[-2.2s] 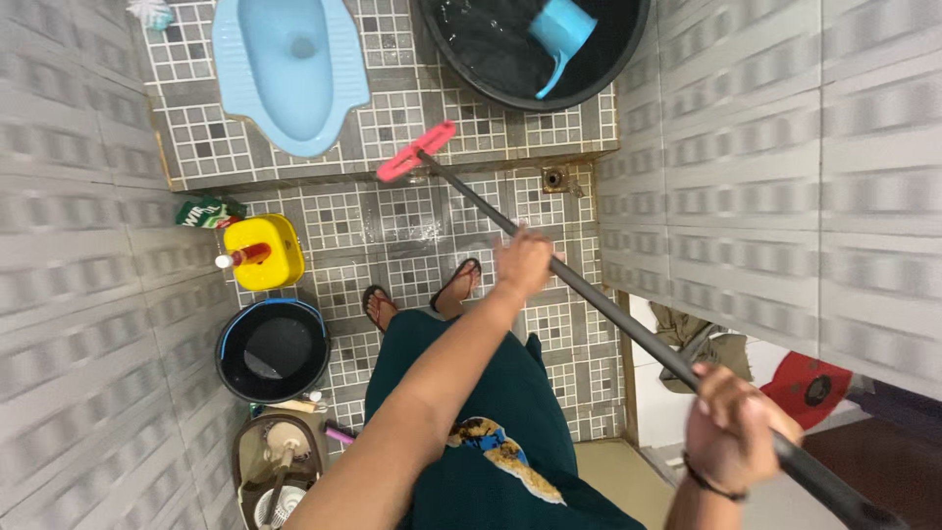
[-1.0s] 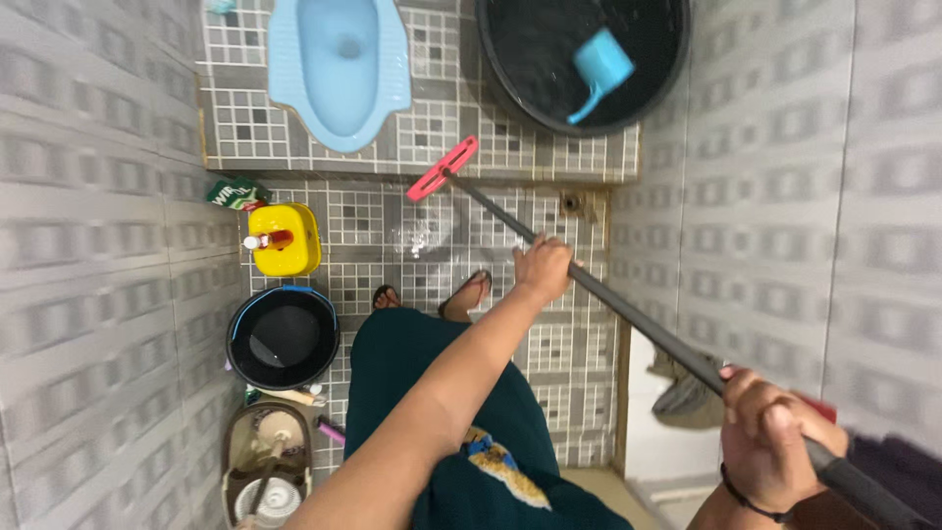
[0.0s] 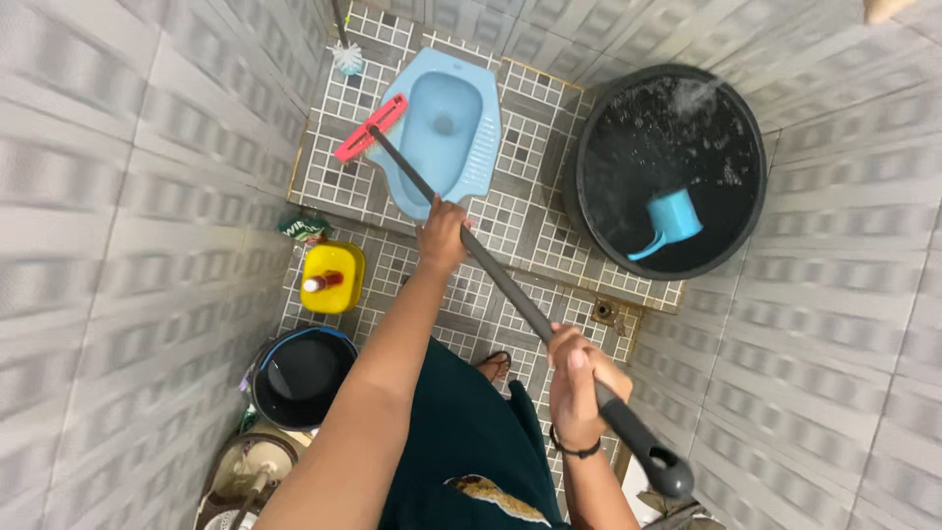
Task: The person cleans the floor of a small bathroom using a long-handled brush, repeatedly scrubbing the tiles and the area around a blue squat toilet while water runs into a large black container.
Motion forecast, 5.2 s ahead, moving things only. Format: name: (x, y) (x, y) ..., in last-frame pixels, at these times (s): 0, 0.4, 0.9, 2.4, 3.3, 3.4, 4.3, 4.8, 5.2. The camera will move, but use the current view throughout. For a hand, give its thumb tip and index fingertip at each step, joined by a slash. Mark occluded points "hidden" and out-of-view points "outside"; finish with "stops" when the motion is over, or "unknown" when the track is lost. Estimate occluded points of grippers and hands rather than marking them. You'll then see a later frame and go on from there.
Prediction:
long-handled brush with red head: (486, 261) (479, 235) (489, 162) (473, 190) (451, 229) (457, 228) (650, 318) (660, 288) (639, 255)
left hand: (469, 222)/(465, 218) (462, 212)/(463, 209) (469, 159)/(469, 153) (447, 179)/(444, 177) (426, 210)/(423, 197) (427, 198)/(430, 187) (596, 297)/(602, 284) (602, 267)/(604, 260) (597, 226)/(589, 226)
right hand: (574, 352)/(565, 379) (604, 312)/(597, 348) (605, 200)/(604, 246) (590, 207)/(595, 245) (532, 298)/(541, 324) (549, 300)/(552, 329) (887, 447)/(865, 478) (925, 402)/(887, 443) (830, 350)/(804, 379)

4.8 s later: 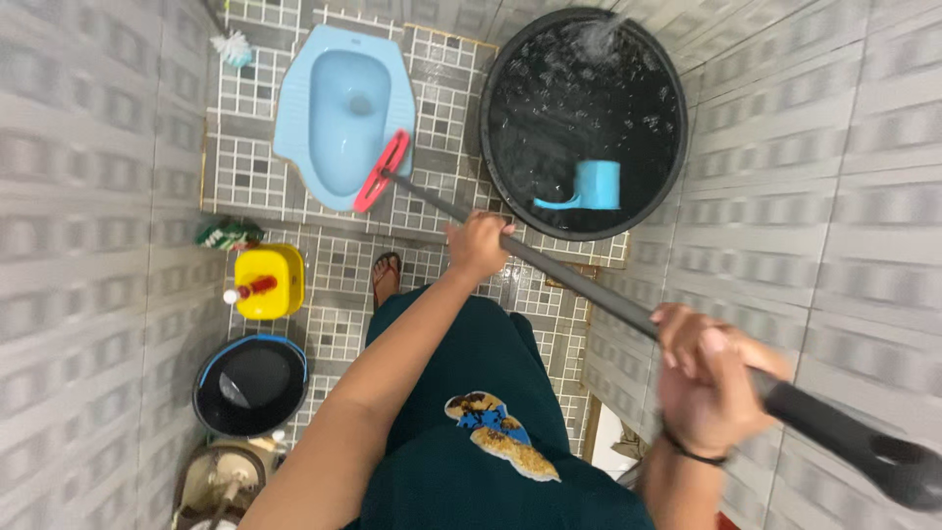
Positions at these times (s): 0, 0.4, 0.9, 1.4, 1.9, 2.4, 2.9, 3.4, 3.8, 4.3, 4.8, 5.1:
long-handled brush with red head: (537, 261) (522, 229) (430, 185) (443, 211) (469, 219) (554, 225) (563, 221) (503, 169) (463, 222) (456, 235) (449, 215) (488, 273)
left hand: (504, 244)/(506, 237) (501, 202)/(494, 203) (426, 154)/(419, 153) (451, 215)/(448, 201) (463, 196)/(461, 198) (525, 198)/(526, 192) (520, 206)/(529, 198) (454, 159)/(459, 142) (431, 215)/(429, 207) (416, 225)/(429, 217) (413, 199)/(419, 188) (442, 263)/(452, 252)
right hand: (731, 349)/(710, 392) (655, 308)/(641, 339) (469, 223)/(500, 262) (513, 283)/(540, 321) (545, 335)/(564, 368) (670, 334)/(655, 358) (693, 314)/(686, 343) (602, 235)/(591, 263) (592, 280)/(589, 314) (580, 311)/(571, 347) (554, 289)/(536, 314) (623, 357)/(612, 390)

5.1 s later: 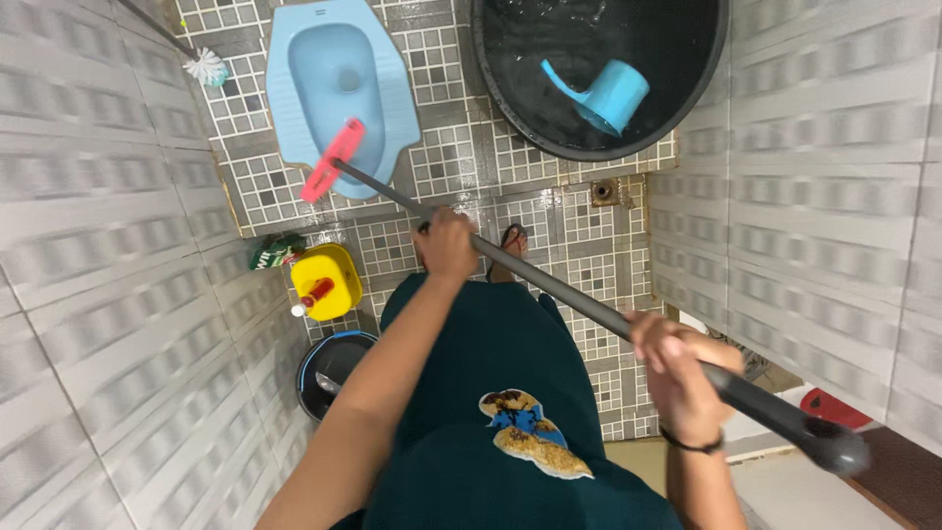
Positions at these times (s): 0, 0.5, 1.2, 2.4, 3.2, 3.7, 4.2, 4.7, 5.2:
long-handled brush with red head: (508, 261) (603, 247) (597, 259) (508, 211) (550, 169) (561, 232) (597, 244) (533, 210) (598, 194)
left hand: (465, 249)/(472, 235) (562, 201)/(557, 201) (548, 232)/(550, 222) (474, 202)/(481, 191) (509, 154)/(514, 142) (524, 210)/(524, 200) (546, 222)/(549, 217) (503, 190)/(510, 167) (567, 194)/(577, 167)
right hand: (674, 348)/(672, 380) (871, 441)/(849, 463) (816, 361)/(798, 385) (561, 190)/(556, 218) (609, 178)/(591, 204) (626, 254)/(606, 267) (680, 259)/(660, 285) (578, 241)/(559, 248) (635, 212)/(617, 204)

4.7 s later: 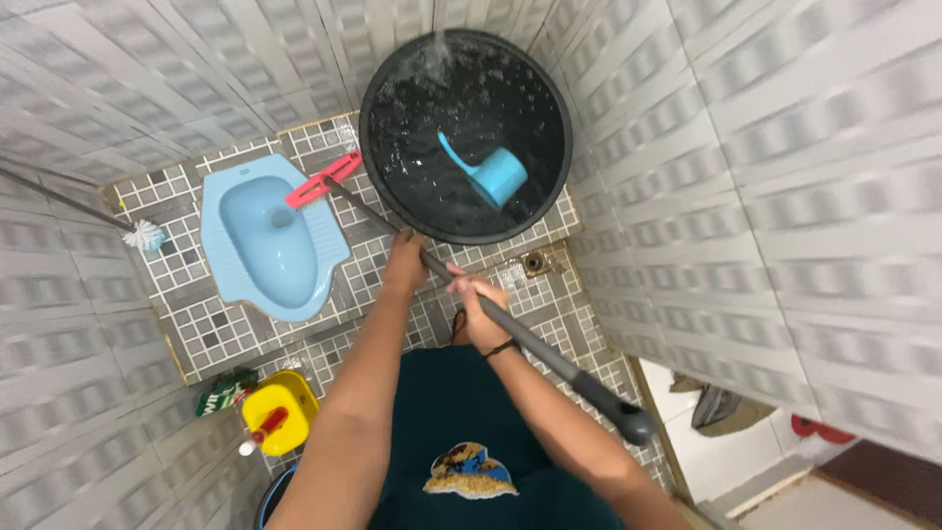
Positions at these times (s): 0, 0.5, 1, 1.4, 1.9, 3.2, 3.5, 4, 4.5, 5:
long-handled brush with red head: (439, 268) (479, 242) (494, 286) (322, 319) (308, 310) (484, 262) (469, 286) (529, 248) (518, 254) (434, 256)
left hand: (422, 259)/(423, 239) (462, 249)/(464, 225) (474, 294)/(470, 273) (313, 317)/(308, 300) (297, 311)/(295, 299) (447, 276)/(451, 258) (446, 294)/(449, 278) (502, 260)/(500, 244) (491, 258)/(490, 233) (420, 247)/(422, 243)
right hand: (462, 281)/(450, 290) (500, 248)/(489, 246) (545, 274)/(543, 297) (334, 327)/(331, 333) (315, 313)/(316, 323) (519, 244)/(517, 258) (506, 278)/(507, 289) (561, 234)/(569, 257) (562, 252)/(559, 272) (445, 261)/(441, 270)

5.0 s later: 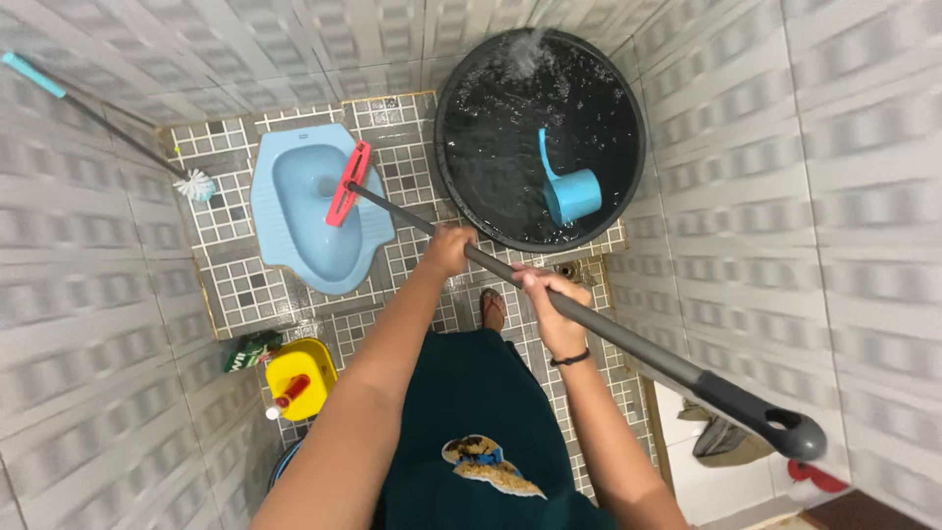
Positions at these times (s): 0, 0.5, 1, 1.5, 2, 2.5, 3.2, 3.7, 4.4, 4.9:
long-handled brush with red head: (493, 265) (483, 280) (523, 264) (537, 279) (498, 287) (634, 399) (745, 387) (730, 391) (812, 224) (758, 135)
left hand: (467, 250)/(470, 246) (460, 256)/(467, 239) (506, 251)/(509, 240) (528, 257)/(523, 247) (474, 268)/(479, 253) (593, 370)/(599, 358) (680, 360)/(684, 349) (691, 374)/(693, 361) (741, 195)/(721, 200) (696, 128)/(680, 136)
right hand: (527, 279)/(520, 287) (519, 305)/(510, 303) (549, 292)/(550, 311) (561, 308)/(563, 331) (513, 324)/(513, 335) (698, 451)/(685, 472) (829, 424)/(818, 438) (786, 434)/(773, 439) outside (890, 93)/(871, 128)

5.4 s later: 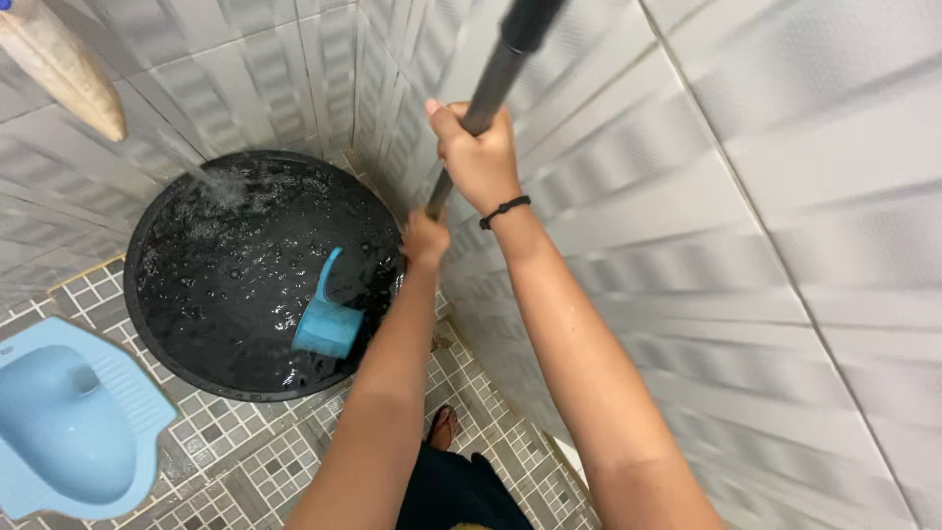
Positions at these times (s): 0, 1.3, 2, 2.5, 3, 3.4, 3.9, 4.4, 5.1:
long-handled brush with red head: (442, 191) (540, 353) (498, 437) (458, 480) (437, 449) (484, 471) (411, 509) (315, 471) (181, 476)
left hand: (444, 206)/(435, 211) (496, 342)/(498, 334) (467, 418)/(468, 401) (426, 450)/(423, 440) (394, 431)/(393, 422) (452, 442)/(445, 426) (387, 464)/(371, 445) (318, 414)/(320, 410) (204, 411)/(211, 389)
right hand: (432, 102)/(450, 147) (644, 356)/(639, 401) (631, 492)/(619, 515) outside (520, 480)/(508, 494) outside outside outside outside

